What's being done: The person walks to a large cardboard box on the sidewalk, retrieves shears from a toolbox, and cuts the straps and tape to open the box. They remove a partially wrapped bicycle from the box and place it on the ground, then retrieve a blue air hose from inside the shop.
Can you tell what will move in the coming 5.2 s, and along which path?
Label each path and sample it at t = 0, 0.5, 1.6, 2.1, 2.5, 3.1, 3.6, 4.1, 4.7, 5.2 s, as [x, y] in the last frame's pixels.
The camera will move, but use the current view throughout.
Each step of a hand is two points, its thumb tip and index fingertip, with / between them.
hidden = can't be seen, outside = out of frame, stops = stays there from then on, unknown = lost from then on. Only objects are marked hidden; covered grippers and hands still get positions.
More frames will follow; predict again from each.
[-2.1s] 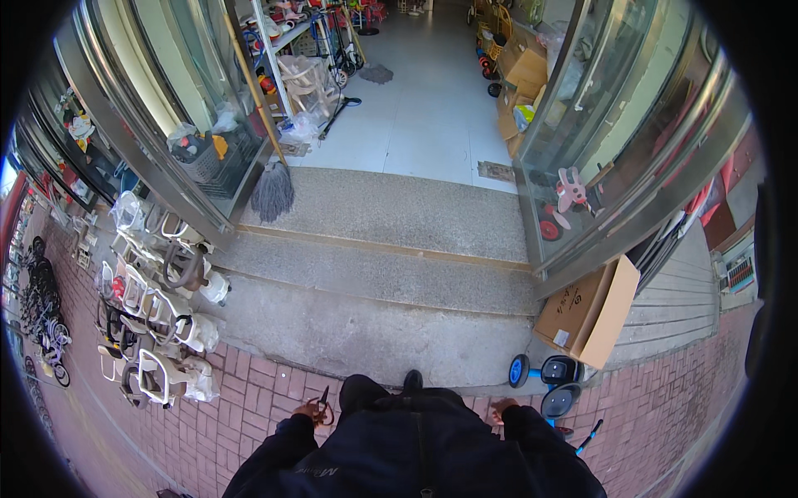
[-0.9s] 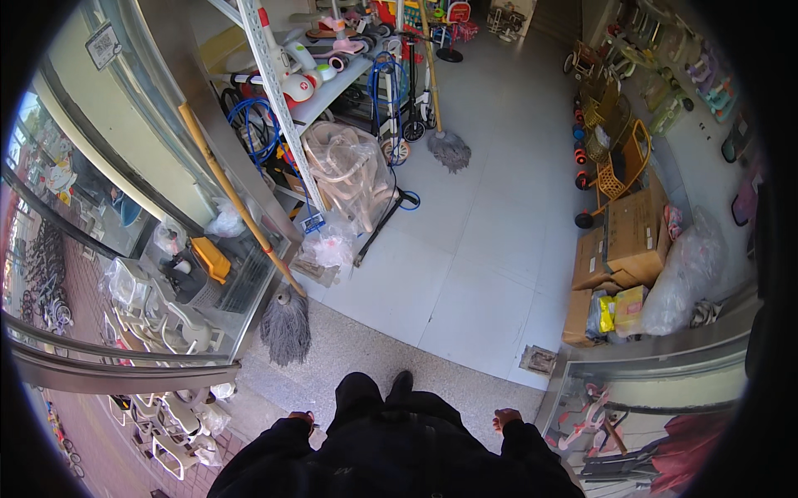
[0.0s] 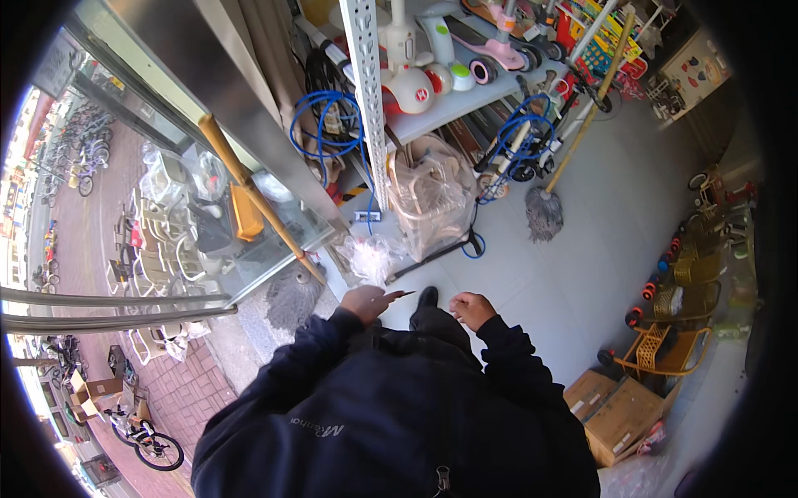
orange-handled scissors: [391, 296] [287, 260] hidden hidden [304, 323] [320, 301] [314, 294] [313, 293] [313, 291] [355, 294]
black power plug: hidden hidden [290, 59] [294, 81] [297, 101] [301, 98] [299, 97] [298, 93] [294, 84] hidden
left hand: [388, 306]/[385, 299] [283, 257]/[288, 256] [293, 325]/[291, 323] [299, 315]/[295, 317] [307, 317]/[305, 322] [319, 306]/[316, 303] [310, 299]/[308, 298] [309, 298]/[307, 299] [315, 293]/[311, 295] [355, 298]/[352, 289]
right hand: [451, 302]/[450, 306] [393, 213]/[395, 214] [288, 65]/[295, 62] [291, 48]/[295, 52] [290, 102]/[300, 104] [298, 102]/[304, 104] [298, 100]/[302, 106] [295, 96]/[301, 105] [295, 104]/[298, 107] [426, 227]/[425, 226]

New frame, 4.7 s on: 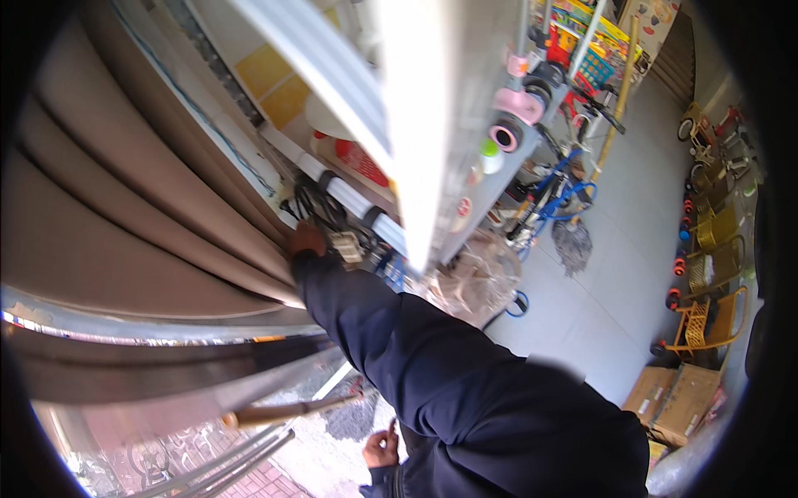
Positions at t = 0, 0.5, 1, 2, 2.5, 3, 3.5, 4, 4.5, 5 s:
orange-handled scissors: [389, 433] [437, 430] [498, 428] [568, 399] [570, 422] [576, 437] outside hidden outside [596, 436]
blue air hose: [564, 195] [564, 195] [564, 195] [563, 199] [606, 253] [624, 374] outside hidden outside [568, 444]
left hand: [392, 435]/[387, 436] [439, 434]/[433, 426] [500, 431]/[491, 421] [571, 406]/[560, 401] [573, 430]/[567, 425] [584, 439]/[577, 430] outside unknown
right hand: [295, 232]/[298, 231] [495, 348]/[492, 345] [584, 298]/[590, 285] [575, 196]/[574, 199] [614, 248]/[616, 256] [642, 376]/[641, 371] [634, 445]/[615, 459] [584, 299]/[586, 289] [523, 374]/[521, 366] [489, 384]/[490, 383]

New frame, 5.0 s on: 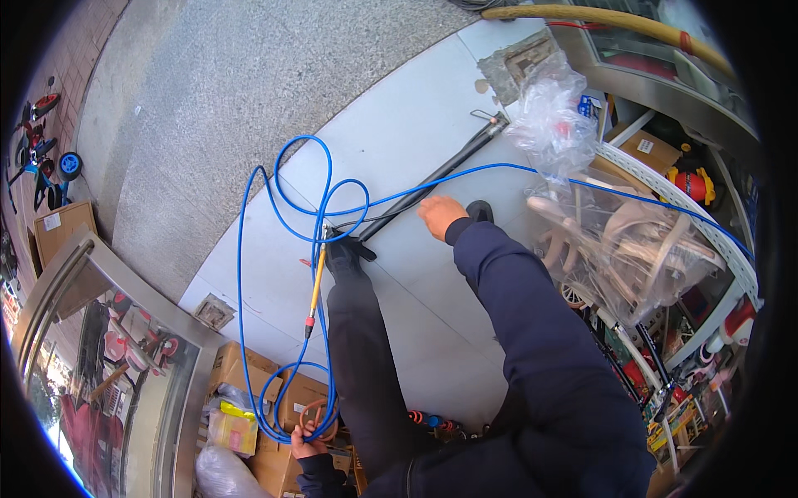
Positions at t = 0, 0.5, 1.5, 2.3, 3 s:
orange-handled scissors: [317, 418] [280, 418] hidden hidden hidden
blue air hose: [292, 367] [269, 364] hidden hidden hidden
black bicycle hand pump: [418, 189] [453, 239] [628, 151] [216, 129] outside
left hand: [292, 428]/[305, 435] [260, 433]/[273, 443] unknown
right hand: [430, 219]/[426, 218] [438, 276]/[432, 273] [605, 237]/[630, 188] [197, 262]/[249, 241] [165, 56]/[199, 54]

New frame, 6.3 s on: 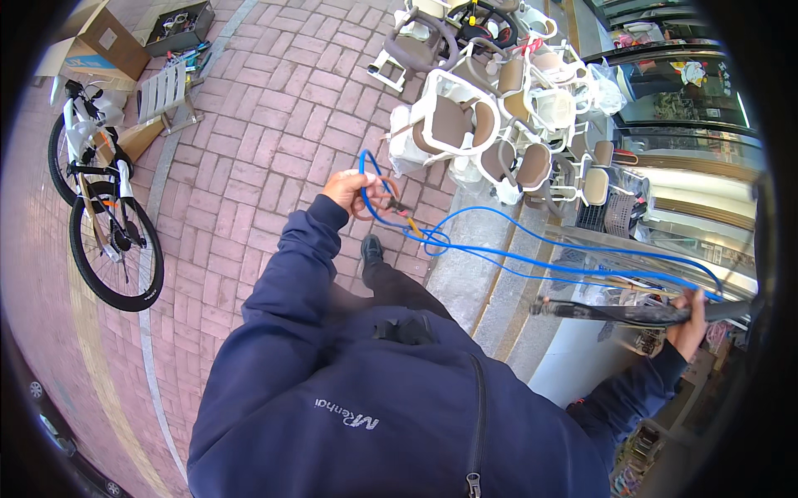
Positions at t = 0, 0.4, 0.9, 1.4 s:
orange-handled scissors: [387, 199] [343, 220] [329, 239] [324, 255]
blue air hose: [405, 222] [345, 213] [339, 234] [355, 242]
black bicycle hand pump: [648, 315] [535, 297] [516, 314] [517, 270]
left hand: [368, 173]/[379, 178] [328, 205]/[336, 201] [298, 215]/[305, 210] [314, 236]/[309, 217]
right hand: [706, 302]/[702, 297] [522, 316]/[529, 326] [506, 329]/[516, 338] [508, 290]/[516, 296]

